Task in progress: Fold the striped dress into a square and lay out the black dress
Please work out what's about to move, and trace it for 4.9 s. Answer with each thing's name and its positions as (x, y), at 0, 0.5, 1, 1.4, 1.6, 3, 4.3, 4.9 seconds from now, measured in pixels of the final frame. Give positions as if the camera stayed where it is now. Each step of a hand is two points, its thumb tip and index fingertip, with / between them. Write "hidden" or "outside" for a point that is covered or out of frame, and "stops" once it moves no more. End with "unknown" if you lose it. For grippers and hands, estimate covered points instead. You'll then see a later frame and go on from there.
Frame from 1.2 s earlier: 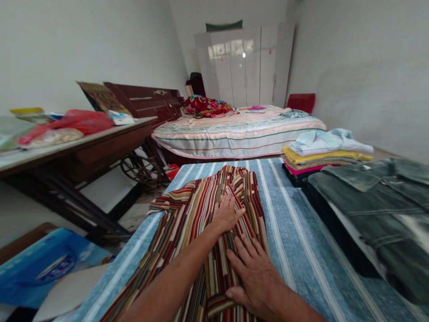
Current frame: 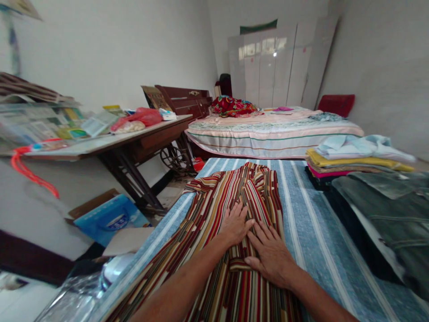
striped dress: (226, 237) (224, 240) (225, 238) (225, 239) (226, 239) (228, 218) (231, 220) (230, 215)
left hand: (253, 221)/(247, 208) (246, 216)/(238, 205) (250, 209)/(241, 200) (249, 202)/(239, 194) (245, 201)/(235, 194) (235, 179)/(233, 177) (240, 176)/(239, 175) (240, 176)/(238, 175)

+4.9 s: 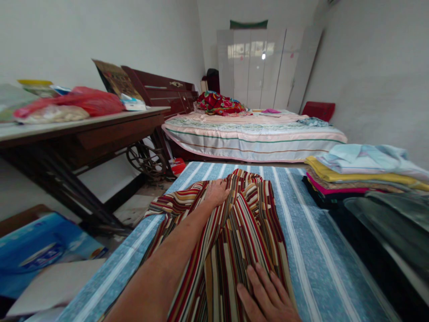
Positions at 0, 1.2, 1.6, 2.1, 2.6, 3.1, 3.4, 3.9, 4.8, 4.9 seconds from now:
striped dress: (214, 249) (216, 246) (215, 247) (215, 247) (214, 248) (202, 297) (202, 317) outside outside outside
left hand: (229, 189)/(226, 187) (223, 187)/(220, 186) (227, 191)/(223, 185) (235, 192)/(228, 184) (234, 193)/(229, 188) (166, 305)/(173, 272) outside outside outside unknown
right hand: (244, 311)/(237, 287) (242, 307)/(237, 285) (242, 306)/(237, 285) (243, 306)/(237, 284) (243, 312)/(237, 282) outside/(240, 290) outside/(243, 291) outside/(250, 284) unknown

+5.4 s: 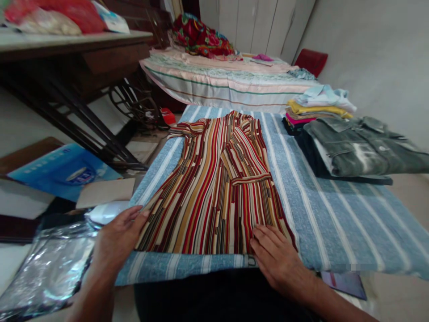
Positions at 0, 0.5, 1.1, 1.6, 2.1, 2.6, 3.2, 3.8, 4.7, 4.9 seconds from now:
left hand: (145, 212)/(142, 209) (147, 214)/(143, 211) (159, 224)/(154, 217) (234, 256)/(238, 260) (239, 260)/(242, 266) (234, 257)/(239, 260) (232, 249)/(235, 254) (233, 258)/(241, 255) (232, 265)/(246, 254) (230, 250)/(241, 236)
right hand: (260, 255)/(249, 242) (254, 251)/(244, 240) (253, 239)/(249, 242) (253, 239)/(249, 244) (253, 241)/(249, 248) (251, 251)/(247, 253) (252, 249)/(248, 252) (255, 240)/(249, 246) (248, 250)/(246, 257) (246, 250)/(241, 252)

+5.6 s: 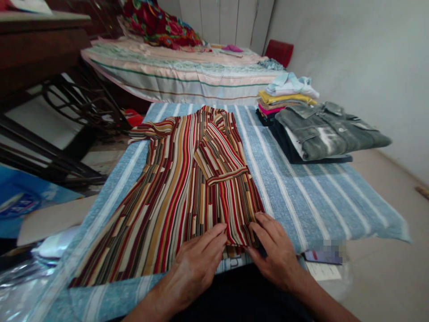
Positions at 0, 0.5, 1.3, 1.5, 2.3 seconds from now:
left hand: (219, 249)/(229, 240) (215, 254)/(225, 248) (227, 250)/(222, 247) (234, 224)/(234, 211) (242, 231)/(230, 203)
right hand: (255, 245)/(251, 226) (272, 237)/(259, 222) (270, 247)/(259, 228) (256, 240)/(252, 214) (237, 220)/(243, 195)

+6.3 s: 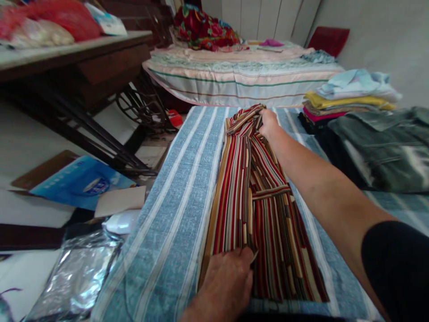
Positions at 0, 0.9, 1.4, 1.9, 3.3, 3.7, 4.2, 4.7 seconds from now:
left hand: (245, 272)/(250, 271) (238, 297)/(253, 289) (224, 262)/(230, 249) (232, 265)/(233, 239) (229, 230)/(232, 214) (234, 203)/(229, 186) (224, 193)/(227, 188) (231, 198)/(229, 184)
right hand: (255, 109)/(256, 110) (267, 114)/(265, 112) (270, 119)/(267, 117) (271, 135)/(273, 128) (248, 191)/(245, 187) (248, 206)/(243, 191) (247, 220)/(241, 203) (251, 227)/(246, 220)

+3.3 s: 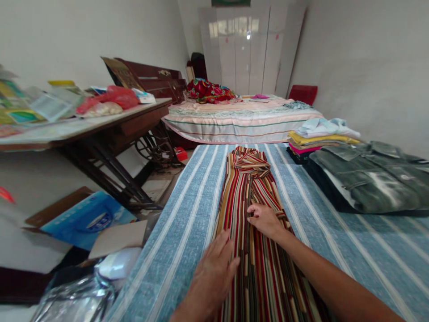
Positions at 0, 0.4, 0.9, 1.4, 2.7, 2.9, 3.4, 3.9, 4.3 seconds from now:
striped dress: (253, 224) (252, 224) (253, 226) (254, 227) (250, 218) (248, 206) (248, 190) stops
left hand: (232, 258)/(235, 241) (237, 232)/(232, 214) (227, 220)/(231, 216) (234, 226)/(232, 212) (238, 210)/(238, 202) (242, 195)/(239, 186) (245, 192)/(239, 184) stops
right hand: (250, 219)/(247, 214) (250, 234)/(245, 218) (249, 248)/(244, 231) (254, 255)/(248, 248) (248, 285)/(245, 271) (251, 214)/(246, 212) (245, 169)/(243, 170) (276, 148)/(277, 150) (284, 168)/(286, 165)

